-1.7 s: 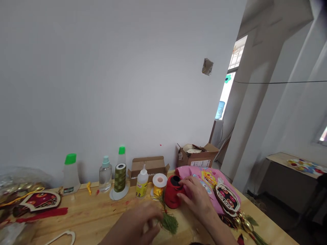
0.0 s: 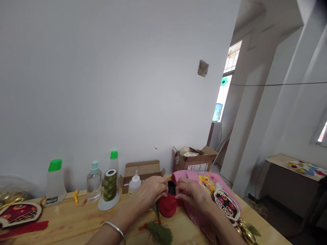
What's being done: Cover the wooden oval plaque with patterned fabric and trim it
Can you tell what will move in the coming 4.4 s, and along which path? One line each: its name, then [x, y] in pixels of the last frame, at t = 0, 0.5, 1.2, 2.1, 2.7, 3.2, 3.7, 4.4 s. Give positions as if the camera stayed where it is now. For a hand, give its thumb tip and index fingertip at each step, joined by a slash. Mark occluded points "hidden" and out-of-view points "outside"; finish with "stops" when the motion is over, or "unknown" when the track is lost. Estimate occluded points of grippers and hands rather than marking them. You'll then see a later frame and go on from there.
red thread spool: [168, 201] [169, 199] [169, 195] [169, 191] [165, 193] [162, 194] [165, 194] [167, 194]
left hand: [169, 192]/[167, 198] [167, 194]/[171, 190] [169, 192]/[167, 198] [167, 195]/[169, 199] [166, 195]/[169, 198] [166, 194]/[169, 185] [165, 193]/[170, 180] [163, 188]/[167, 178]
right hand: [176, 196]/[177, 199] [178, 195]/[177, 193] [177, 190]/[178, 198] [178, 192]/[177, 200] [179, 199]/[174, 198] [178, 205]/[170, 198] [176, 187]/[173, 187] [181, 189]/[174, 182]

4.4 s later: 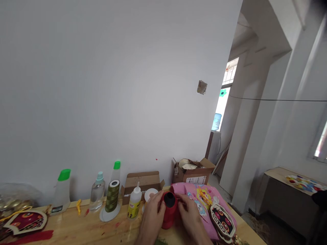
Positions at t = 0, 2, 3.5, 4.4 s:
red thread spool: [169, 209] [151, 212] hidden [166, 205]
left hand: [163, 201]/[167, 191] [139, 199]/[155, 203] [130, 224]/[131, 225] [141, 226]/[143, 230]
right hand: [180, 202]/[173, 194] [171, 215]/[166, 222] unknown

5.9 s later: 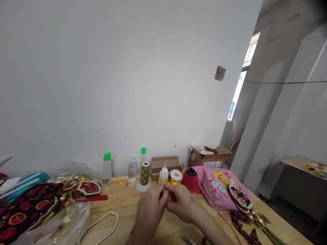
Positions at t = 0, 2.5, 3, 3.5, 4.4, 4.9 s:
loose green tassel: hidden [210, 196] [209, 178] stops
right hand: [167, 202]/[163, 203] [209, 184]/[203, 188] [202, 185]/[198, 186] [180, 200]/[176, 192] [188, 197]/[184, 198] unknown

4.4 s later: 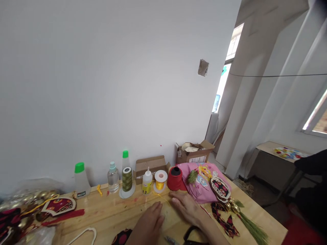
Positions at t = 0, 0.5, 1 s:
left hand: [162, 220]/[164, 207] [166, 232]/[169, 214] [170, 215]/[172, 204]

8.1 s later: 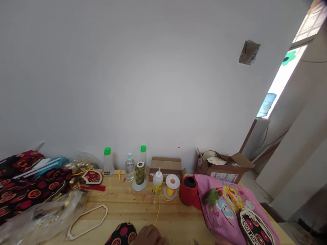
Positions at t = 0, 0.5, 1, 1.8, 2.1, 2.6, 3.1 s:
black-handled scissors: hidden hidden [192, 232] [219, 227] [220, 227] [202, 231] [184, 215]

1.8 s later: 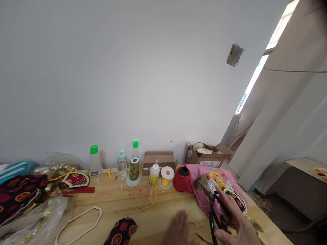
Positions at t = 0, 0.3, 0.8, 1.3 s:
black-handled scissors: [212, 203] [213, 203] [197, 210] [180, 200]
left hand: [192, 235]/[186, 215] [194, 240]/[192, 223] [172, 242]/[176, 225] [158, 226]/[165, 224]
right hand: [215, 224]/[217, 188] [217, 218]/[219, 189] [203, 226]/[199, 196] [186, 209]/[179, 197]

